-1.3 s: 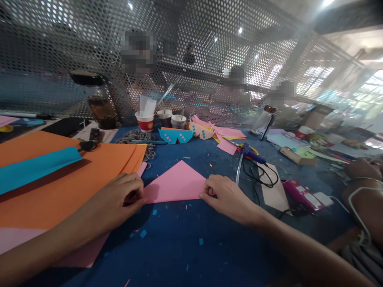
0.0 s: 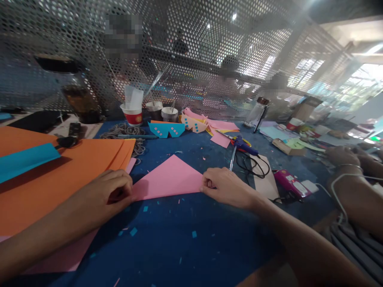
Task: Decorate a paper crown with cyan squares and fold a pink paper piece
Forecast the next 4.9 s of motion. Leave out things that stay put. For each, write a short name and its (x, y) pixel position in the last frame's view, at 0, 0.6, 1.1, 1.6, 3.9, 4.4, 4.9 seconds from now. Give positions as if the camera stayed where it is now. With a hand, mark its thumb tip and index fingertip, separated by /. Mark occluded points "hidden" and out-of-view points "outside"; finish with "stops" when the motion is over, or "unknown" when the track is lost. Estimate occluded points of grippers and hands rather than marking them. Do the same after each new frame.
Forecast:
left hand: (139, 191)/(124, 200) (137, 193)/(127, 197) (134, 194)/(128, 198) (131, 194)/(127, 198) (124, 193)/(126, 200) (142, 200)/(144, 197) (160, 193)/(156, 197)
right hand: (204, 186)/(207, 190) (206, 186)/(210, 190) (207, 187)/(209, 189) (211, 186)/(212, 189) (203, 187)/(198, 185) (184, 195)/(187, 193) (184, 191)/(187, 192)

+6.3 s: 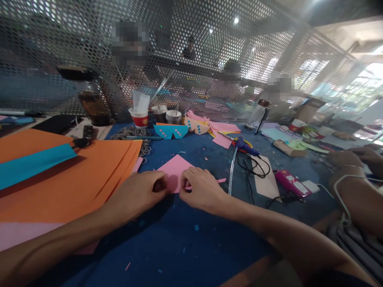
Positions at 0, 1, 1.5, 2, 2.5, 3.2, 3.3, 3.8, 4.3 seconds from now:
pink paper triangle: (176, 173) (177, 176) (177, 177) (177, 177) (177, 177) (177, 177) (177, 177) (177, 177) (175, 165)
left hand: (167, 188)/(160, 191) (159, 190)/(158, 190) (152, 191)/(154, 190) (151, 191)/(156, 189) (148, 192)/(145, 196) (148, 189)/(141, 193) (148, 188)/(141, 192) (151, 189)/(142, 192) (151, 189)/(145, 190)
right hand: (184, 188)/(183, 188) (208, 186)/(202, 184) (215, 184)/(206, 184) (219, 185)/(209, 184) (204, 187)/(206, 187) (203, 187)/(206, 187) (204, 187)/(206, 188) (198, 187)/(200, 186) (157, 191)/(161, 189)

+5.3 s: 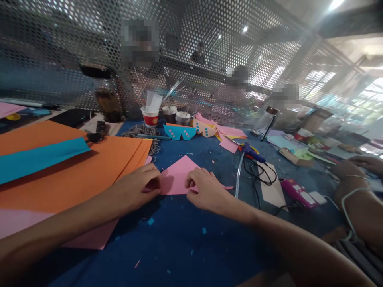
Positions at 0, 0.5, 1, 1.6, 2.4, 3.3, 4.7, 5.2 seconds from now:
pink paper triangle: (181, 175) (184, 177) (184, 177) (184, 177) (183, 167) stops
right hand: (194, 192)/(188, 188) (214, 190)/(207, 189) (226, 190)/(212, 189) (226, 183)/(212, 186) (172, 190)/(175, 191) (173, 191)/(175, 192) (175, 191)/(175, 190) (176, 189)/(175, 191)

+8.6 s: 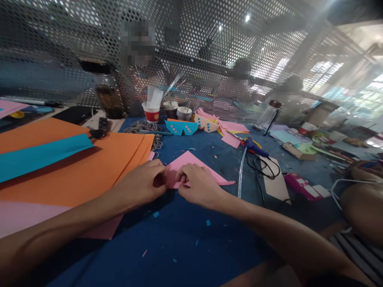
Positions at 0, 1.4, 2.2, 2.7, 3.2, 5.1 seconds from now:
pink paper triangle: (186, 162) (186, 174) (189, 172) (182, 169) (183, 168) (187, 170)
left hand: (164, 183)/(160, 183) (151, 188)/(164, 184) (153, 186)/(165, 182) (156, 183)/(165, 181) (161, 184)/(165, 182) (161, 186)/(162, 191)

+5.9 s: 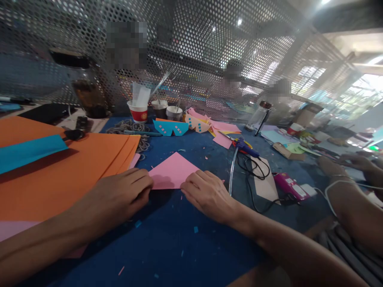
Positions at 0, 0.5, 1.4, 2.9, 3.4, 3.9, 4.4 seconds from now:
right hand: (184, 189)/(184, 190) (183, 190)/(185, 190) (200, 185)/(197, 189) (206, 182)/(205, 183) (208, 181)/(208, 182) (211, 181)/(211, 182) (210, 181)/(211, 182)

